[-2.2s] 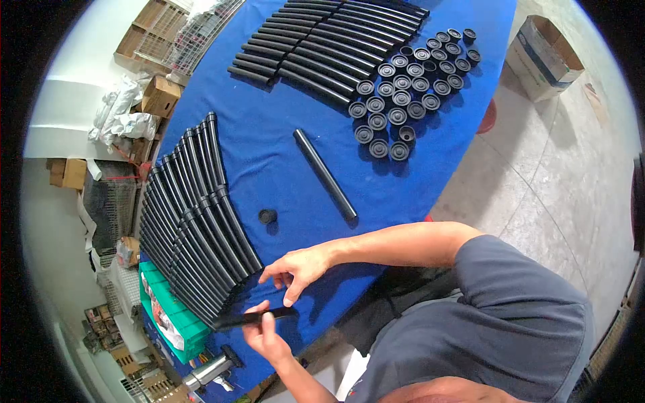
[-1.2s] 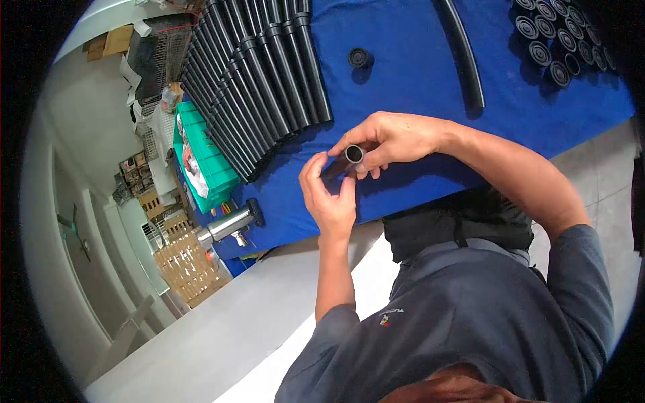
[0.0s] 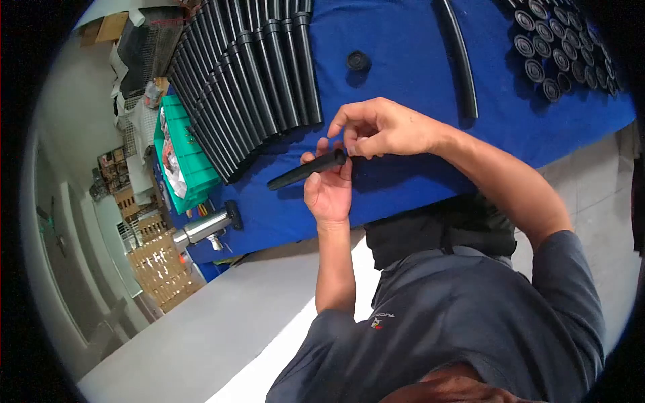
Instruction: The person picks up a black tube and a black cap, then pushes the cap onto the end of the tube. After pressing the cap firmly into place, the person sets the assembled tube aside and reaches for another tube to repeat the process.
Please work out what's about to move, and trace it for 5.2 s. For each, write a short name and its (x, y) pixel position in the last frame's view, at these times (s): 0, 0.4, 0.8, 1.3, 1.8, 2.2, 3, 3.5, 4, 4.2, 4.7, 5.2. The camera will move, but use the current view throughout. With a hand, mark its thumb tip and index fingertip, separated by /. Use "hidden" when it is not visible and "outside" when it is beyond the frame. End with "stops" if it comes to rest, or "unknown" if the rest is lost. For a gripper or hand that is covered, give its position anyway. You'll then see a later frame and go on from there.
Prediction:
black round cap: (357, 61) (355, 62) (353, 62) (354, 136) (350, 140) (348, 144) (366, 136) (369, 138) (365, 132) (364, 132) (364, 136) (364, 137)
right hand: (357, 154)/(336, 141) (352, 89)/(321, 63) (362, 85)/(350, 72) (359, 148)/(347, 130) (354, 152)/(340, 131) (351, 155)/(336, 136) (356, 156)/(353, 142) (361, 158)/(358, 144) (352, 151)/(350, 138) (353, 150)/(351, 138) (353, 154)/(351, 135) (353, 155)/(352, 143)

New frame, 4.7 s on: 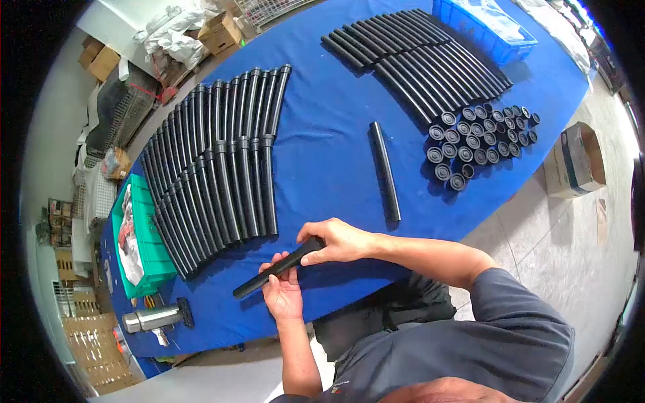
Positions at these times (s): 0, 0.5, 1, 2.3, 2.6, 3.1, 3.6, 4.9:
black plastic tube: (277, 268) (280, 269) (285, 267) (287, 264) (282, 264) (278, 264) (273, 265) (265, 274)
black round cap: (314, 244) (320, 244) (329, 240) (329, 239) (320, 240) (310, 242) (303, 245) (297, 251)

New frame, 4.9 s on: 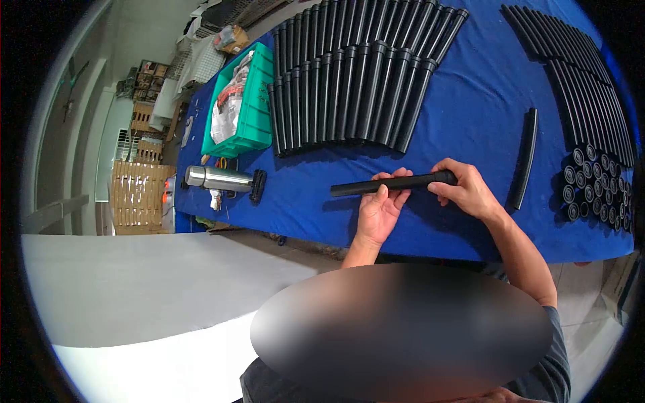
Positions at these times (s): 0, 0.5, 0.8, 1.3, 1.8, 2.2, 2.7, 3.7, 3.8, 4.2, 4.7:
black plastic tube: (391, 183) (393, 182) (392, 183) (406, 180) (417, 177) (469, 52) (466, 36) (461, 43) stops
black round cap: (444, 178) (446, 177) (446, 178) (458, 165) (452, 152) (489, 35) (477, 19) stops
left hand: (384, 186)/(387, 175) (384, 186)/(387, 174) (383, 186)/(387, 175) (338, 198)/(349, 186) (398, 204)/(395, 180) (466, 67)/(459, 43) (467, 46)/(464, 37) (535, 142)/(532, 117) (546, 154)/(551, 131) (560, 222)/(584, 199) (564, 223)/(578, 202)
right hand: (432, 185)/(434, 178) (430, 185)/(433, 174) (430, 186)/(432, 174) (447, 174)/(447, 166) (447, 176)/(442, 154) (436, 196)/(427, 180) (432, 197)/(424, 183) (429, 206)/(426, 195) (429, 205)/(426, 196) (432, 194)/(432, 195) (428, 190)/(426, 182)

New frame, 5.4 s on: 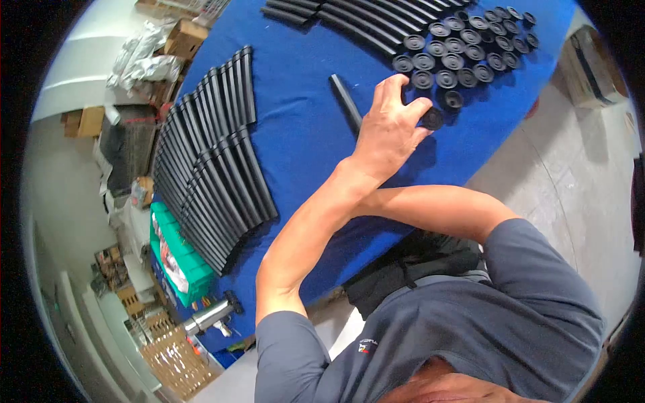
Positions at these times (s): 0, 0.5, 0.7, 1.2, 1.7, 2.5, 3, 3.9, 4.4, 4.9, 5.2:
black plastic tube: (355, 115) (355, 115) (355, 115) (355, 115) (345, 114) (307, 241) (297, 249) (301, 247) (299, 246) (265, 264) (293, 250)
black round cap: (430, 118) (320, 132) stops
left hand: (428, 130)/(429, 102) (325, 142)/(311, 122) (330, 145)/(310, 119) (357, 133)/(350, 119) (378, 139)/(357, 123) (290, 238)/(299, 245) (281, 258)/(301, 246) (307, 257)/(287, 247) (302, 261)/(296, 247) (268, 264)/(265, 251) (277, 261)/(283, 249)
right hand: (309, 233)/(302, 227) (309, 246)/(305, 235) (309, 246)/(305, 235) (308, 247)/(306, 236) (306, 240)/(294, 236) (314, 252)/(289, 239) (314, 259)/(298, 244) (312, 251)/(289, 248) (310, 247)/(290, 245) (313, 253)/(283, 235) (316, 253)/(283, 247)

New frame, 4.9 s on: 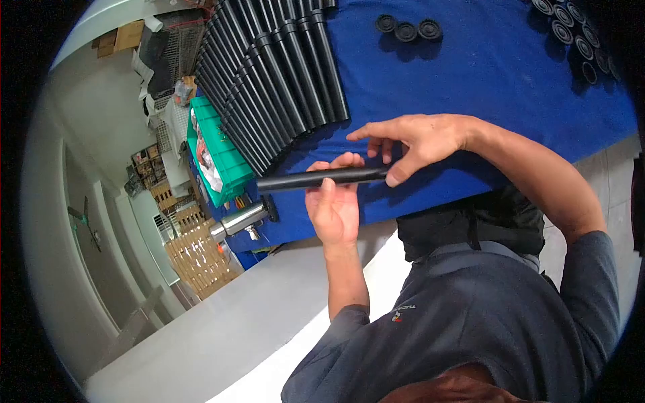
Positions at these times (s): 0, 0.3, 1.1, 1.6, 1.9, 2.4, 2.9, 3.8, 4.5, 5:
black plastic tube: (324, 178) (362, 167) (363, 168) (329, 158) (324, 57) (361, 17) (322, 156) (326, 182) (336, 170) (335, 166)
black round cap: (386, 23) (386, 23) (386, 23) (386, 23) (386, 23) (386, 23) (349, 120) (377, 128) (384, 130) (383, 131)
left hand: (330, 181)/(328, 162) (337, 175)/(348, 162) (353, 188)/(360, 172) (327, 163)/(330, 146) (334, 58)/(350, 56) (376, 22)/(386, 14) (334, 154)/(342, 149) (311, 187)/(320, 184) (344, 162)/(339, 152) (347, 157)/(341, 146)
right hand: (394, 179)/(356, 146) (397, 180)/(354, 162) (388, 166)/(359, 155) (393, 167)/(383, 151) (402, 182)/(392, 170) (396, 183)/(387, 170) (369, 132)/(358, 105) (380, 148)/(365, 128) stops

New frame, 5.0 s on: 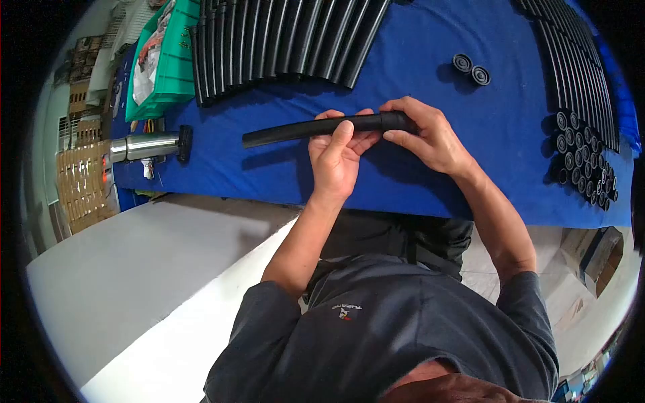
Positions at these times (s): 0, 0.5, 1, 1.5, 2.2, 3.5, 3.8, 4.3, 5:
black plastic tube: (324, 127) (338, 122) (339, 120) (340, 129) (340, 130) (326, 128) (325, 126) (333, 120) (332, 123)
black round cap: (394, 121) (409, 122) (409, 118) (411, 121) (413, 124) (399, 125) stops
left hand: (345, 124)/(341, 111) (314, 128)/(311, 106) (322, 125)/(320, 107) (323, 144)/(311, 124) (326, 136)/(324, 118) (316, 128)/(317, 116) (311, 126)/(314, 118) (288, 116)/(319, 114) (286, 118)/(318, 113)
right hand: (389, 135)/(386, 110) (391, 134)/(389, 115) (390, 131)/(389, 101) (391, 136)/(388, 116) (389, 136)/(390, 107) (384, 126)/(384, 108) (383, 123)/(382, 105) (427, 220)/(430, 209) (419, 197)/(423, 179)

